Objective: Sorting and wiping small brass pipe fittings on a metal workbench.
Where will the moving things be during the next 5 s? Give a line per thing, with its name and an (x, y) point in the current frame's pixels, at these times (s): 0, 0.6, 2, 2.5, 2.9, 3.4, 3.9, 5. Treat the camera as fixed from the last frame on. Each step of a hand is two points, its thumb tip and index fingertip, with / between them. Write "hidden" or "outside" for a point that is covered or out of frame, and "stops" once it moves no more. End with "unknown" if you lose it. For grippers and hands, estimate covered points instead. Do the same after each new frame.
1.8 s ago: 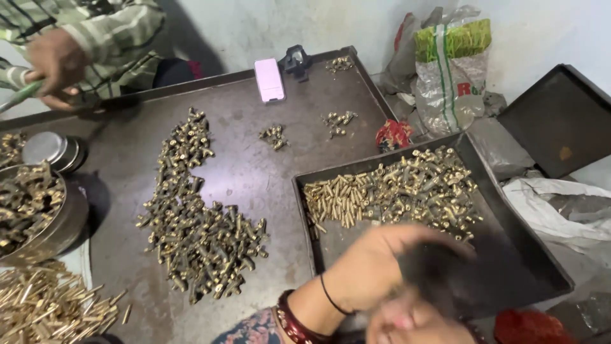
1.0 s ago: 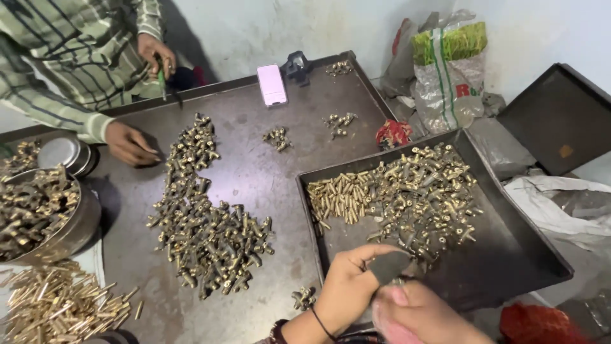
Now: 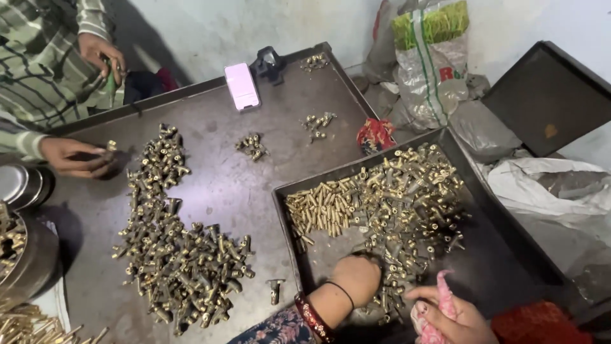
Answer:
pink cloth-wrapped tool: (439, 313) (407, 327) (372, 324) (438, 321) (408, 312) (415, 308) outside (401, 320)
brass tee fitting: hidden (368, 284) (365, 285) (307, 314) hidden hidden hidden hidden
brass tee fitting: hidden hidden hidden hidden (362, 237) (375, 267) (364, 315) hidden
left hand: (368, 278)/(367, 276) (343, 286)/(353, 270) (375, 270)/(384, 257) (311, 319)/(320, 303) (360, 255)/(356, 243) (362, 278)/(370, 263) (375, 283)/(398, 294) (298, 296)/(306, 275)
right hand: (422, 309)/(409, 295) (389, 319)/(384, 312) (366, 299)/(370, 298) (420, 305)/(411, 301) (393, 300)/(389, 292) (395, 299)/(393, 289) (357, 341)/(348, 328) (374, 325)/(363, 322)

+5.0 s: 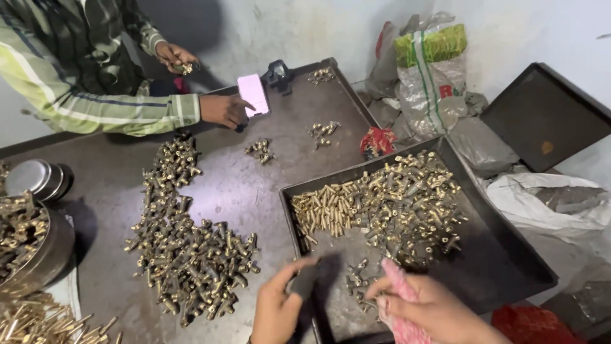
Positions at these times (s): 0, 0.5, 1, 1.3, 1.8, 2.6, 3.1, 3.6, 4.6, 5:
pink cloth-wrapped tool: (403, 304) (378, 315) (394, 317) (376, 312) (398, 302) (381, 325) (381, 317) (401, 326) (416, 315) (408, 312)
brass tee fitting: hidden hidden hidden hidden (352, 261) (378, 301) (368, 282) (336, 269) hidden hidden
left hand: (305, 282)/(313, 263) (315, 288)/(324, 269) (365, 303)/(363, 286) (358, 305)/(362, 293) (340, 258)/(347, 244) (393, 255)/(411, 244) (363, 246)/(378, 240) (334, 293)/(339, 264) (368, 265)/(363, 251) (374, 267)/(383, 250)
right hand: (377, 308)/(367, 306) (365, 327)/(359, 305) (391, 328)/(377, 309) (385, 320)/(372, 303) (382, 306)/(377, 286) (363, 315)/(365, 312) (372, 311)/(370, 303) (387, 343)/(378, 339) (401, 325)/(393, 321) (394, 318)/(389, 313)

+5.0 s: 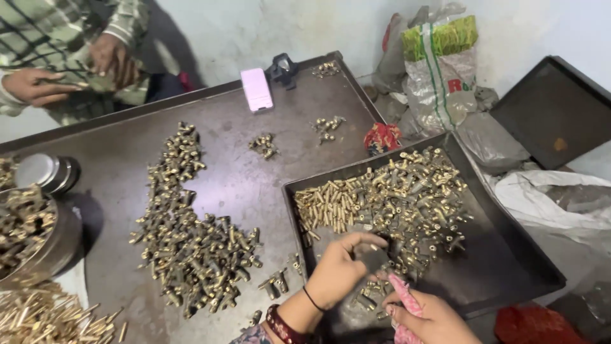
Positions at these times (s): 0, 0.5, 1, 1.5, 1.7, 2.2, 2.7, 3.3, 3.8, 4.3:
pink cloth-wrapped tool: (406, 308) (377, 324) (367, 327) (383, 334) (398, 332) (429, 330) (412, 315) (363, 331) (375, 329) (389, 327)
brass tee fitting: (380, 271) (362, 298) (361, 286) (376, 294) (310, 270) hidden hidden hidden hidden hidden
brass tee fitting: hidden hidden hidden hidden hidden hidden (377, 277) (355, 297) (351, 321) (372, 304)
left hand: (373, 261)/(383, 245) (364, 274)/(376, 262) (359, 241)/(377, 232) (373, 285)/(379, 265) (327, 286)/(335, 264) (337, 280)/(342, 262) (363, 270)/(367, 267) (362, 254)/(375, 259) (362, 280)/(376, 273) (359, 284)/(374, 263)
right hand: (392, 313)/(387, 308) (364, 312)/(363, 307) (351, 311)/(345, 314) (372, 319)/(366, 314) (381, 340)/(369, 332) (412, 320)/(407, 311) (398, 317)/(394, 310) (356, 308)/(366, 313) (337, 336)/(336, 335) (369, 332)/(363, 336)

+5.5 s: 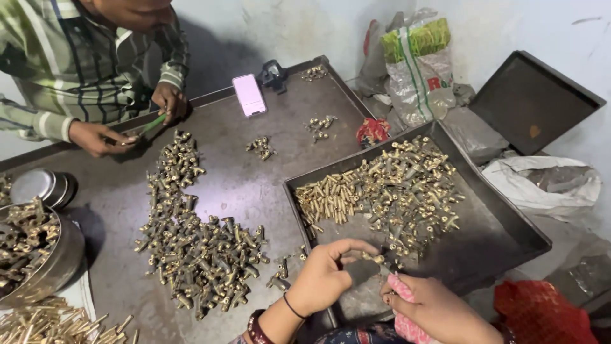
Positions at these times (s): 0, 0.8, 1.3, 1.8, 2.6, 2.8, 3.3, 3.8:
pink cloth-wrapped tool: (405, 306) (380, 288) (389, 299) (410, 313) (429, 283) (433, 282) (430, 286) (426, 291)
brass tee fitting: (378, 261) (370, 258) (393, 262) hidden hidden hidden hidden hidden
left hand: (369, 268)/(376, 253) (369, 218)/(380, 213) (379, 253)/(384, 251) (335, 299)/(339, 288) (348, 275)/(357, 249) (392, 296)/(398, 284) (379, 296)/(380, 280) (375, 269)/(379, 250)
right hand: (390, 300)/(384, 291) (361, 287)/(359, 297) (366, 280)/(364, 288) (397, 308)/(385, 294) (415, 279)/(408, 277) (420, 277)/(412, 273) (417, 285)/(411, 278) (412, 294)/(405, 284)

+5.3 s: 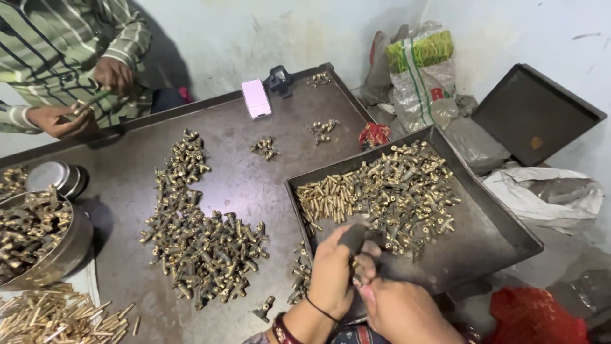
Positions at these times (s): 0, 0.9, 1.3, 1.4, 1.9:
pink cloth-wrapped tool: (368, 298) (385, 299) (432, 301) (429, 304) (418, 298)
brass tee fitting: (356, 272) (374, 245) hidden hidden hidden
brass tee fitting: hidden hidden (346, 256) (346, 256) (374, 258)
left hand: (358, 237)/(372, 229) (371, 257)/(376, 237) (302, 270)/(310, 258) (320, 264)/(326, 250) (359, 268)/(360, 254)
right hand: (359, 297)/(363, 291) (372, 286)/(369, 286) (417, 290)/(412, 285) (413, 290)/(408, 286) (402, 288)/(402, 282)

